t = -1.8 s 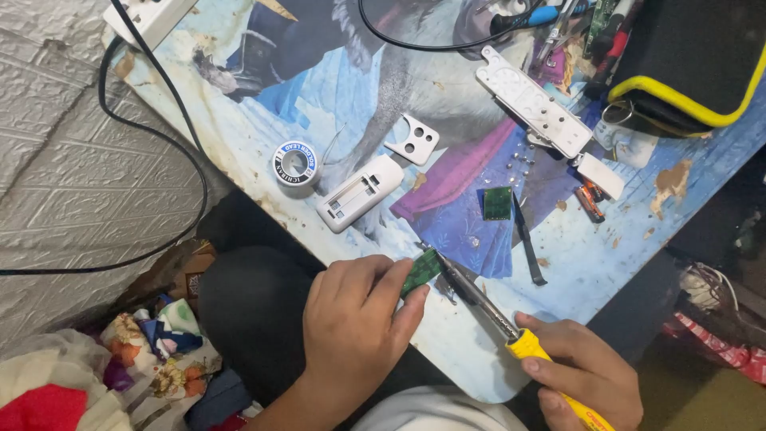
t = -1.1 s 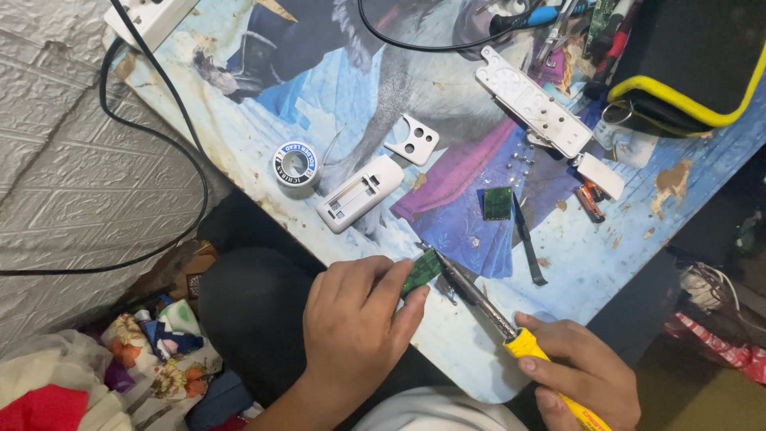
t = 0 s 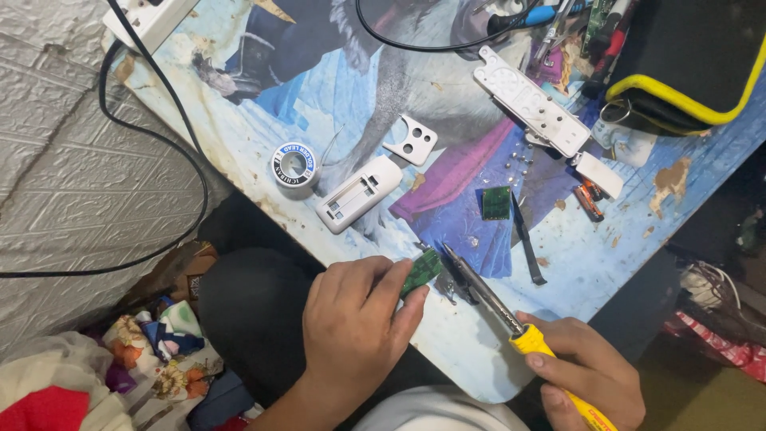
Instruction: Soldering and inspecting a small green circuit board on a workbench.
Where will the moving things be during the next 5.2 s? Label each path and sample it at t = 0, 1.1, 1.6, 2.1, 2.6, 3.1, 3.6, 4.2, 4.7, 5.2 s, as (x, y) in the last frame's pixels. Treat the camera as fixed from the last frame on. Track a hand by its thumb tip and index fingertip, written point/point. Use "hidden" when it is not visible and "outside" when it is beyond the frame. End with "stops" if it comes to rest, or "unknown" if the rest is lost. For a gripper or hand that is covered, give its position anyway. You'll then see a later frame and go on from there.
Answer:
right hand: (557, 380)/(528, 359) (555, 392)/(531, 359) (558, 384)/(534, 359) (562, 387)/(535, 360) (559, 397)/(537, 364) (564, 397)/(540, 364) (559, 395)/(535, 366) (559, 400)/(536, 367) (565, 395)/(540, 364) (558, 399)/(534, 368)

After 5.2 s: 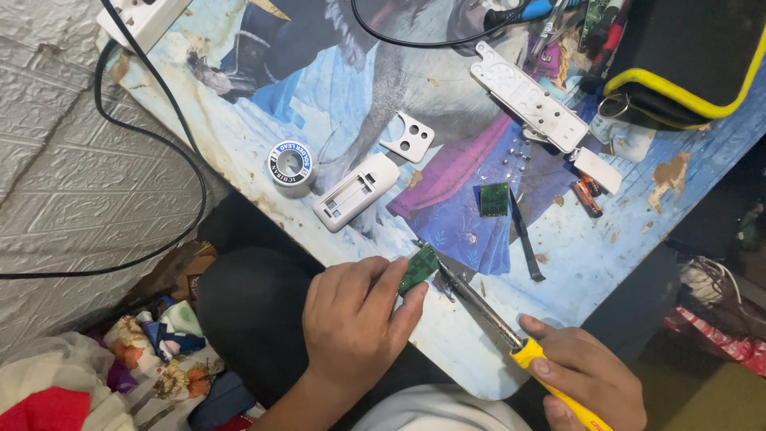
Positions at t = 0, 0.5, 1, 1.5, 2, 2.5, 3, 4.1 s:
yellow-handled soldering iron: (525, 351) (524, 351) (540, 341) (554, 337) (590, 316) (596, 311) (596, 307) (499, 198)
long green circuit board piece: (416, 269) (416, 269) (417, 269) (419, 267) (435, 249) hidden hidden (423, 253)
small square green circuit board piece: (493, 200) (493, 200) (493, 200) (493, 200) (493, 200) (498, 201) (462, 233) (457, 238)
left hand: (423, 283)/(404, 265) (423, 283)/(404, 265) (422, 284)/(405, 264) (421, 285)/(406, 256) (451, 262)/(432, 231) (489, 204)/(483, 186) (449, 221)/(472, 225) (429, 266)/(417, 242)
right hand: (557, 396)/(533, 365) (557, 397)/(533, 363) (575, 385)/(554, 352) (587, 384)/(573, 348) (598, 366)/(609, 341) (602, 361)/(610, 335) (587, 369)/(601, 347) (454, 264)/(486, 256)

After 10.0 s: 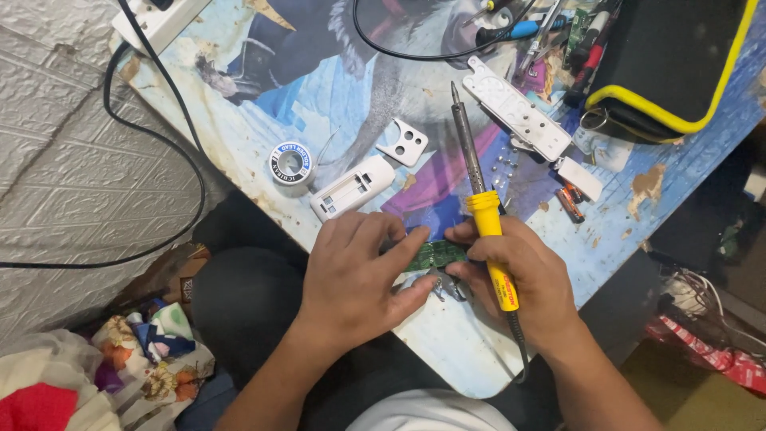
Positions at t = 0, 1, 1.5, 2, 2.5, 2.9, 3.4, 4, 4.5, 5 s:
yellow-handled soldering iron: (483, 205) (485, 203) (485, 202) (490, 201) (542, 213) (495, 204) (480, 206) (476, 208) (478, 207) (523, 203)
long green circuit board piece: (420, 257) (416, 259) (417, 258) (417, 257) (416, 257) (414, 254) (414, 256) (415, 255) (414, 254) (403, 201)
small square green circuit board piece: (449, 253) (449, 252) (449, 252) (450, 250) (448, 250) (448, 250) (448, 248) (448, 247) (446, 247) (468, 238)
left hand: (434, 273)/(422, 235) (421, 270)/(412, 246) (422, 270)/(413, 246) (421, 267)/(413, 244) (422, 269)/(413, 238) (418, 267)/(412, 242) (420, 266)/(414, 242) (420, 266)/(413, 241) (420, 268)/(409, 243) (415, 207)/(401, 182)
right hand: (451, 269)/(472, 257) (451, 271)/(473, 253) (451, 269)/(472, 254) (452, 275)/(477, 259) (494, 278)/(525, 271) (453, 271)/(483, 258) (453, 266)/(469, 257) (451, 265)/(464, 264) (452, 264)/(464, 262) (468, 261)/(501, 255)

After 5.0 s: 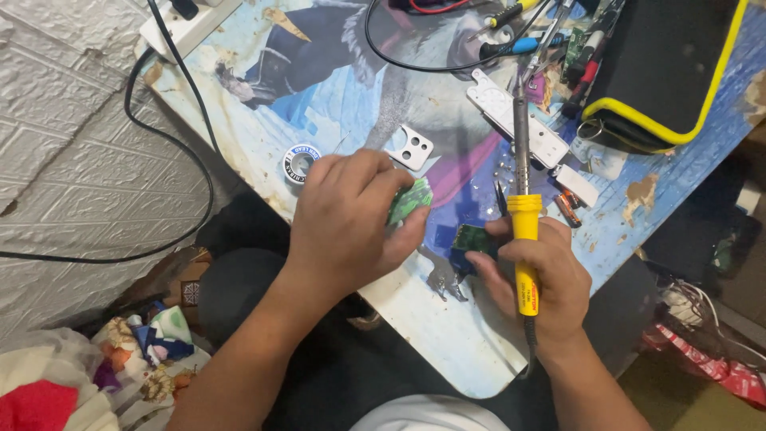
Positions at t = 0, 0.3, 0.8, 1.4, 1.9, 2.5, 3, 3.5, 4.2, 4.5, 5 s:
yellow-handled soldering iron: (524, 206) (576, 205) (547, 204) (528, 215) (512, 215) (496, 213) (489, 212) (489, 210) (490, 209) stops
long green circuit board piece: (410, 201) (445, 190) (422, 240) (424, 254) (426, 260) (429, 246) stops
small square green circuit board piece: (472, 238) (504, 229) (489, 235) (476, 246) (469, 248) (462, 247) stops
white plastic plate with three holes: (410, 150) (438, 146) (428, 201) (431, 224) (435, 232) (442, 229) stops
left hand: (422, 207)/(409, 183) (458, 200)/(439, 177) (429, 250)/(418, 226) (437, 260)/(419, 241) (438, 271)/(421, 248) (431, 255)/(424, 237) (429, 257)/(432, 230) stops
right hand: (471, 262)/(503, 256) (501, 253)/(541, 253) (486, 257)/(523, 253) (477, 270)/(506, 263) (468, 268)/(493, 260) (463, 268)/(482, 257) (459, 262)/(474, 259) (460, 261)/(474, 257) (461, 259)/(475, 255) stops

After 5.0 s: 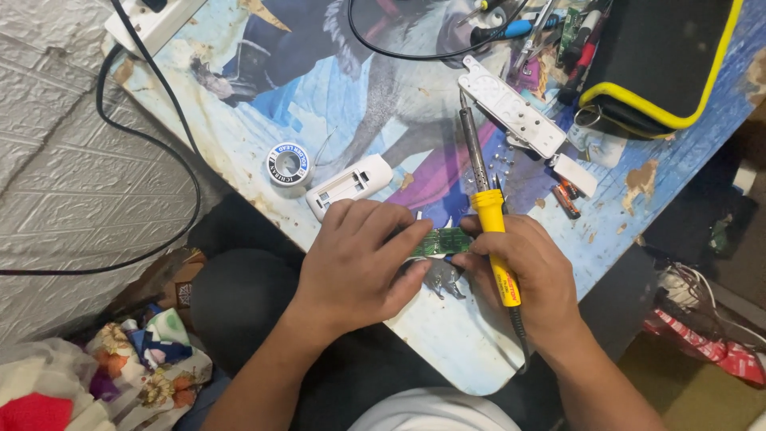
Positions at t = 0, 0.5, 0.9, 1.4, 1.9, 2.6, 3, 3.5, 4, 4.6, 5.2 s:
left hand: (426, 261)/(426, 228) (423, 257)/(428, 231) (423, 257)/(423, 240) (423, 255)/(425, 244) (424, 254)/(424, 247) (425, 254)/(427, 249) (425, 254)/(425, 248) (426, 254)/(426, 249) (425, 255)/(424, 247) (360, 225)/(360, 208) (407, 259)/(408, 243)

